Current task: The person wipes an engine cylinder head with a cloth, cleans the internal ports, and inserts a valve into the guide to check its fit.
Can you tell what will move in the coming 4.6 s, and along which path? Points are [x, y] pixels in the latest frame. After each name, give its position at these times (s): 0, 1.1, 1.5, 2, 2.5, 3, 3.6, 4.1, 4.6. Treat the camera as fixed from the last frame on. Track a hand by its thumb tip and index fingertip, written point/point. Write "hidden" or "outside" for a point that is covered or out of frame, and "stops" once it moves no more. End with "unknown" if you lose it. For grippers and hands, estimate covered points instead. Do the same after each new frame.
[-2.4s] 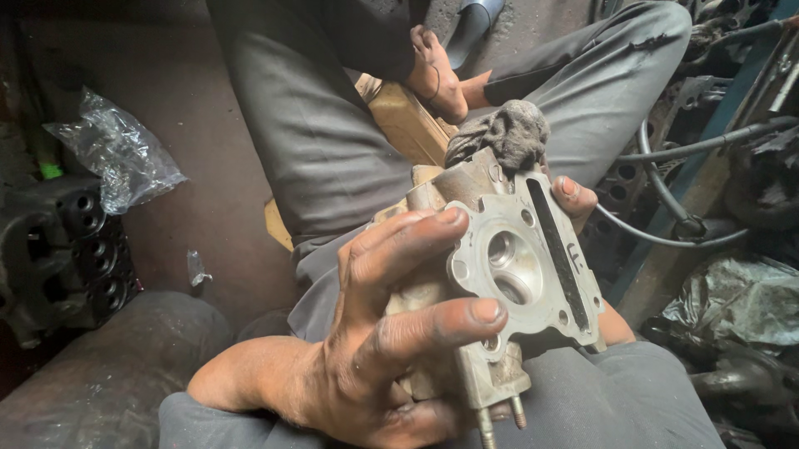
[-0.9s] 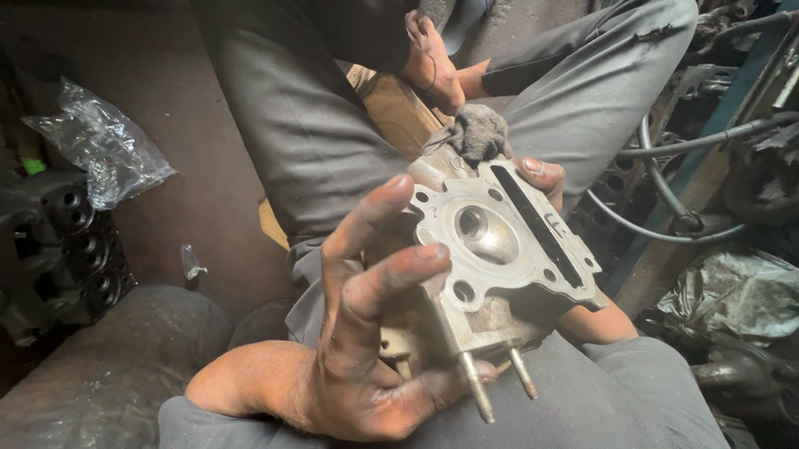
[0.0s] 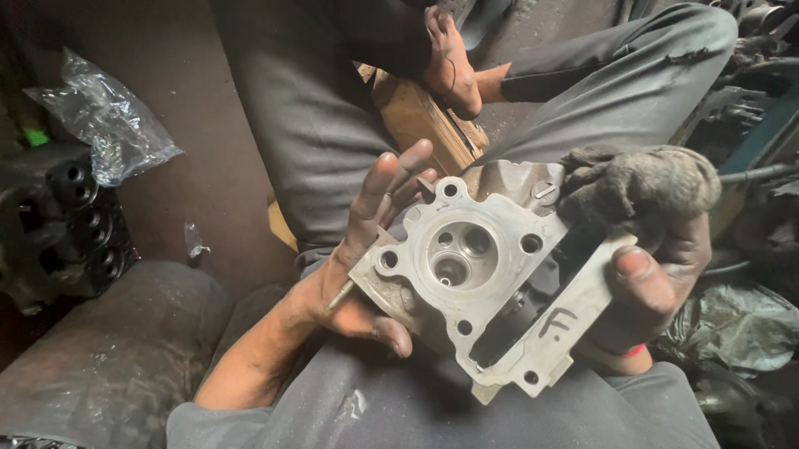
silver cylinder head marked F: [481, 274] [534, 236] [546, 183] outside outside stops
dirty grey cloth: [639, 185] [570, 142] [649, 80] outside [499, 95] [485, 86] [476, 79] [474, 93] [472, 91]
left hand: [406, 361]/[380, 159] [514, 341]/[467, 128] [509, 287]/[481, 19] outside [461, 63]/[479, 16] [476, 13]/[474, 10] [495, 42]/[476, 49] [492, 58]/[469, 60] [491, 59]/[462, 62]
right hand: [631, 252]/[636, 188] [630, 169]/[578, 135] [672, 110]/[629, 71] outside [541, 109]/[573, 26] outside outside outside outside

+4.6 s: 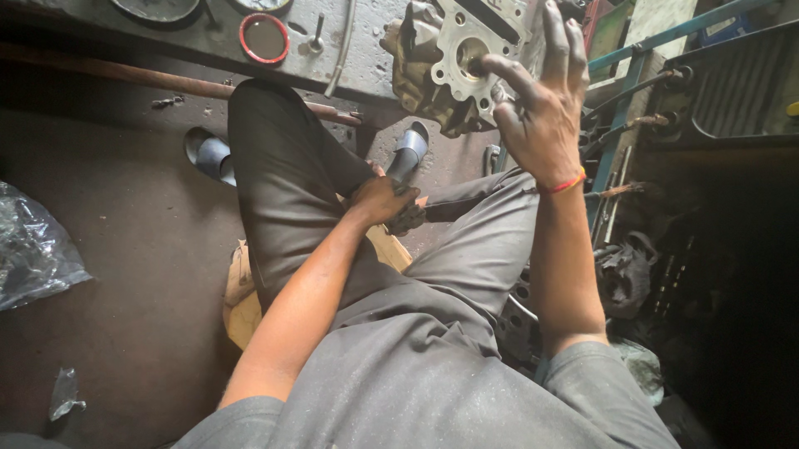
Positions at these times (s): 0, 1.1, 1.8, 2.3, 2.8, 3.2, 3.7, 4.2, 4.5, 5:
dirty grey cloth: [404, 215] [409, 214] [399, 218] [405, 206] [382, 178] [388, 166] [394, 167] [388, 167] [390, 172] [378, 185]
steel engine valve: [317, 35] [317, 35] [317, 35] [317, 35] [317, 35] [308, 10] outside [420, 22] [488, 46] [462, 54]
left hand: [418, 193]/[395, 196] [420, 192]/[414, 195] [413, 196]/[396, 207] [403, 206]/[407, 190] [369, 135]/[392, 148] [383, 136]/[393, 152] [389, 137]/[395, 151] [387, 134]/[391, 147] [388, 139]/[392, 150] [378, 146]/[382, 154]
right hand: [501, 107]/[483, 68] [365, 114]/[349, 41] [458, 110]/[456, 57] [459, 111]/[465, 55] [379, 197]/[388, 181] [313, 48]/[300, 22] [301, 2]/outside [426, 0]/outside [510, 39]/[532, 17] [469, 52]/[487, 37]

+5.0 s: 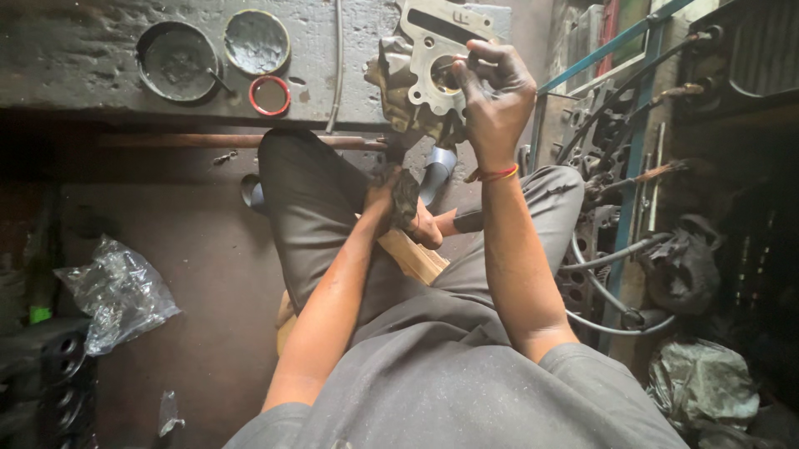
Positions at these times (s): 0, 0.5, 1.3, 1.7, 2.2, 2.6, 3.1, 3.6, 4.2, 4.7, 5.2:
dirty grey cloth: [404, 200] [402, 195] [397, 198] [391, 200] [389, 200] [395, 201] [410, 197] [409, 199] [405, 179] stops
steel engine valve: [220, 81] [220, 81] [220, 81] [220, 81] [220, 81] [220, 81] [220, 81] [220, 81] [240, 134] [260, 187] [350, 271]
left hand: [398, 163]/[404, 170] [398, 164]/[401, 166] [394, 167]/[402, 175] [390, 168]/[393, 176] [387, 170]/[381, 184] [414, 195]/[400, 167] [408, 171]/[407, 180] [415, 172]/[411, 181] [412, 151]/[410, 152] [414, 159]/[410, 160] [414, 180]/[411, 175]
right hand: [456, 63]/[470, 46] [455, 63]/[470, 51] [451, 70]/[465, 58] [452, 70]/[466, 58] [444, 73]/[458, 49] [429, 104]/[473, 55] [417, 103]/[461, 46] [421, 104]/[450, 40] [234, 83]/[233, 69] [305, 193]/[289, 180] [372, 268]/[357, 252]

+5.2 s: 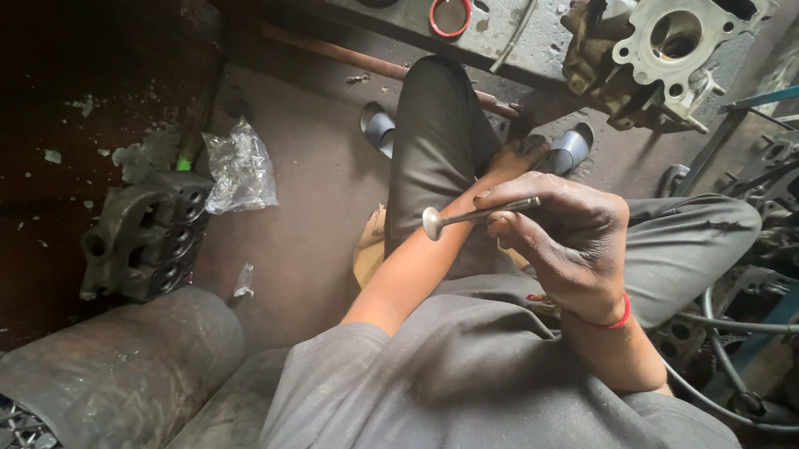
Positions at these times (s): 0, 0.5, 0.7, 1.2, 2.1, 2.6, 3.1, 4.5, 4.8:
dirty grey cloth: [531, 152] [529, 155] [528, 156] [526, 159] [533, 173] stops
steel engine valve: [474, 215] [481, 119] [534, 86] [476, 6] [729, 20] [702, 19] [714, 21] hidden hidden
left hand: [544, 156]/[540, 151] [546, 137]/[541, 129] [551, 128]/[547, 120] [550, 132]/[539, 125] [549, 145]/[542, 139] stops
right hand: [498, 219]/[490, 198] [516, 119]/[514, 111] [536, 96]/[549, 62] outside [711, 28]/outside [695, 25]/outside [704, 26]/outside [660, 41]/outside [609, 96]/[697, 4]

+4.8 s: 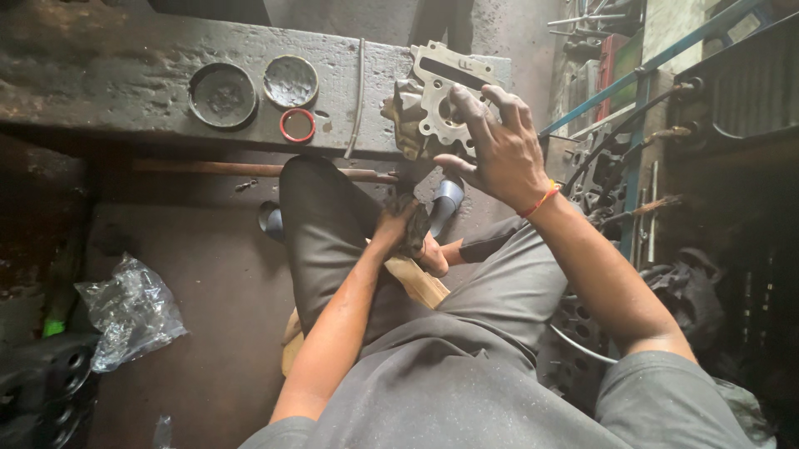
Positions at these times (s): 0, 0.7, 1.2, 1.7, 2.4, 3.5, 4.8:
silver cylinder head marked F: [443, 102] [443, 102] [450, 113] [451, 106] [447, 104] [449, 105] [502, 175]
dirty grey cloth: [413, 222] [409, 225] [389, 192] [423, 153] [417, 151] [393, 169] [427, 167]
left hand: [418, 197]/[417, 193] [415, 197]/[408, 190] [402, 180]/[385, 169] [444, 161]/[430, 127] [442, 158]/[426, 122] [411, 150]/[395, 136] [446, 176]/[449, 165]
right hand: [435, 157]/[458, 90] [483, 125]/[458, 90] [480, 134]/[459, 91] [480, 124]/[462, 89] [493, 116]/[480, 81] [418, 150]/[463, 40] [478, 181]/[515, 161]

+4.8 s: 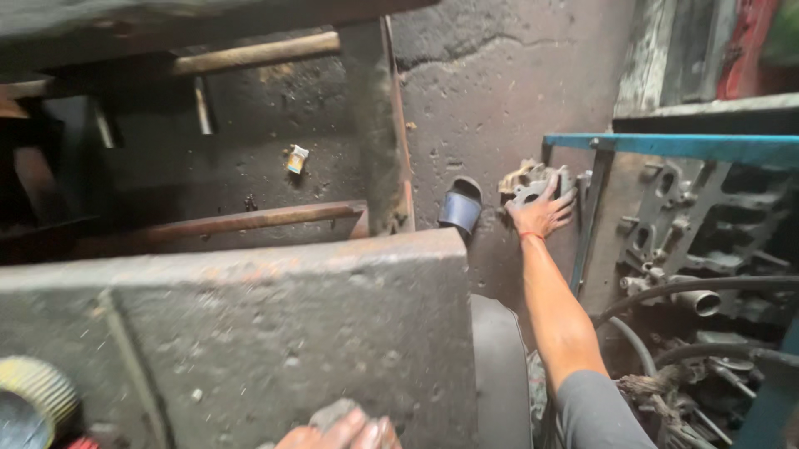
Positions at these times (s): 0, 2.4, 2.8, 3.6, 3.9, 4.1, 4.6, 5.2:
dirty grey cloth: [337, 418] outside outside outside outside outside outside outside
finned cylinder head with red lettering: hidden hidden [203, 237] outside stops
left hand: [383, 400]/[376, 407] outside outside outside unknown

